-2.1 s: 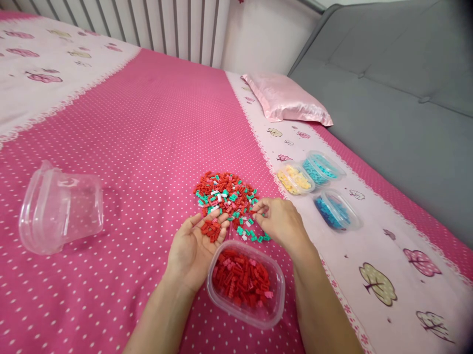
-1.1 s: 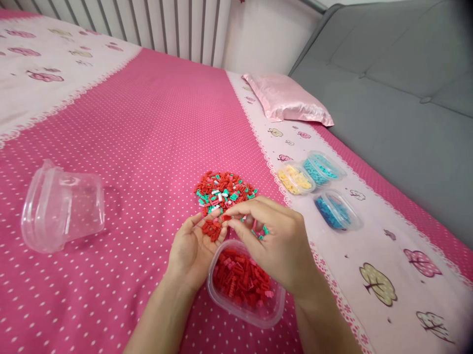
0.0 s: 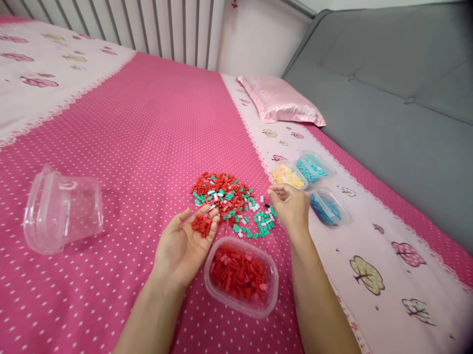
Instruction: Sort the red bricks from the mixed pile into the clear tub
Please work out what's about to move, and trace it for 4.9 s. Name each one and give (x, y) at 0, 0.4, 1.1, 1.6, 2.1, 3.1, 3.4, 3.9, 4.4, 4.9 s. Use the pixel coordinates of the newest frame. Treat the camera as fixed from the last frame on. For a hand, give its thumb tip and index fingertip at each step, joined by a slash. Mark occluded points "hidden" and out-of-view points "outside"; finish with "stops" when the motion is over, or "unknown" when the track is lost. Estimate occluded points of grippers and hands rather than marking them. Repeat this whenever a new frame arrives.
handful of red bricks: (202, 225) (195, 222) (227, 239) (252, 261) (255, 268) hidden hidden hidden hidden hidden
left hand: (195, 214)/(207, 206) (185, 210)/(198, 202) (219, 217)/(237, 214) (250, 229)/(274, 248) (265, 231)/(279, 258) (233, 213)/(231, 227) (239, 224)/(232, 250) (227, 217)/(226, 237) (229, 217)/(228, 229) (211, 211)/(223, 215)
right hand: (271, 191)/(270, 189) (275, 198)/(266, 194) (298, 244)/(287, 231) (298, 253)/(287, 244) (298, 250)/(288, 243) (294, 249)/(285, 242) (293, 248)/(285, 242) (235, 234)/(227, 234) (261, 225)/(256, 224) (251, 222)/(248, 217)

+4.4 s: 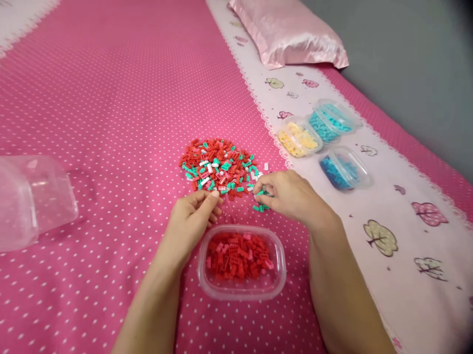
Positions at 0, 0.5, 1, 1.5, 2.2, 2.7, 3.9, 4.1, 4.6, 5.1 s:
small red brick: hidden hidden (250, 183) (251, 178) (196, 200) stops
small red brick: hidden hidden hidden hidden hidden (240, 195) (232, 183) (227, 189) (195, 222) (192, 216)
left hand: (223, 191)/(223, 205) (201, 186)/(214, 189) (196, 188)/(211, 182) (194, 189)/(210, 182) (194, 190)/(208, 184) stops
right hand: (263, 196)/(257, 195) (251, 194)/(247, 188) (255, 186)/(248, 185) (261, 179)/(254, 177) (264, 178)/(251, 165) (244, 197)/(241, 191) (240, 187)/(231, 180) (238, 193)/(225, 186) (240, 186)/(222, 173) (244, 196)/(234, 190)

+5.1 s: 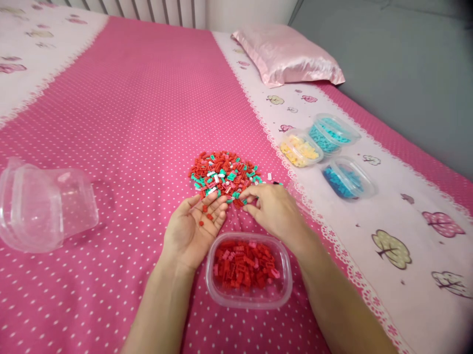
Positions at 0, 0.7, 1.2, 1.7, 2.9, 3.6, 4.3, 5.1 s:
small red brick: (240, 202) (242, 199) (229, 196) (209, 216) stops
right hand: (249, 205)/(239, 199) (248, 197)/(241, 195) (238, 198)/(226, 197) (224, 215)/(204, 215) (247, 208)/(235, 203) (250, 212)/(238, 206) (246, 214)/(240, 206) (244, 214)/(237, 206)

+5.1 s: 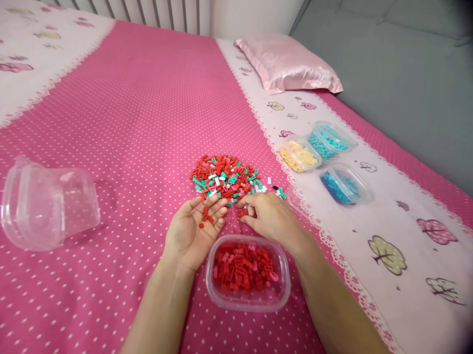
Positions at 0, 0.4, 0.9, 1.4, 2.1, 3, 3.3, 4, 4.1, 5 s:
small red brick: (241, 212) (241, 212) (240, 213) (243, 200) (216, 216) (217, 216) (217, 216) hidden hidden hidden
small red brick: hidden hidden hidden hidden hidden (244, 208) (245, 193) (248, 195) (234, 202) (215, 219)
right hand: (244, 217)/(238, 209) (245, 216)/(238, 211) (244, 216)/(239, 213) (248, 204)/(240, 195) (245, 199)/(240, 191) (247, 213)/(242, 207) (245, 199)/(242, 189) (254, 206)/(248, 183) (242, 208)/(234, 184) (258, 201)/(241, 199)

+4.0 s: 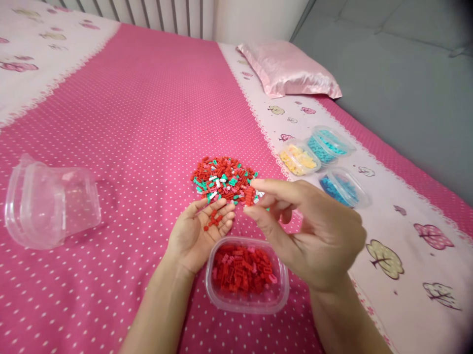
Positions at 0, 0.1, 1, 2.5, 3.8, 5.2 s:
small red brick: (250, 197) (236, 203) (216, 220) hidden hidden hidden
small red brick: hidden hidden (242, 202) (273, 185) (218, 216) hidden
small red brick: hidden hidden hidden hidden (247, 204) (306, 188)
right hand: (255, 208)/(250, 185) (243, 210)/(236, 186) (258, 203)/(242, 201) (279, 200)/(279, 175) (255, 210)/(245, 209) (298, 200)/(299, 176)

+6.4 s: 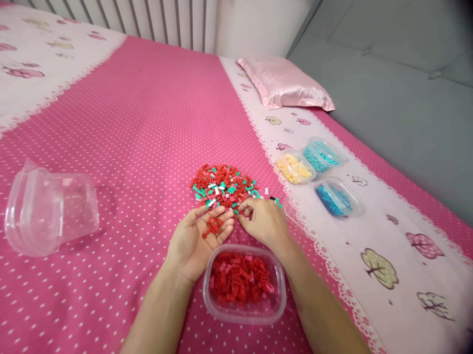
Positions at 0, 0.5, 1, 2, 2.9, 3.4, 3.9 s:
small red brick: (237, 211) (257, 188) (312, 193) (264, 210) (216, 228) hidden hidden
right hand: (243, 215)/(239, 212) (258, 194)/(259, 186) (302, 199)/(316, 183) (267, 214)/(263, 207) (248, 206)/(251, 200) (267, 206)/(265, 202) (247, 204)/(245, 196)

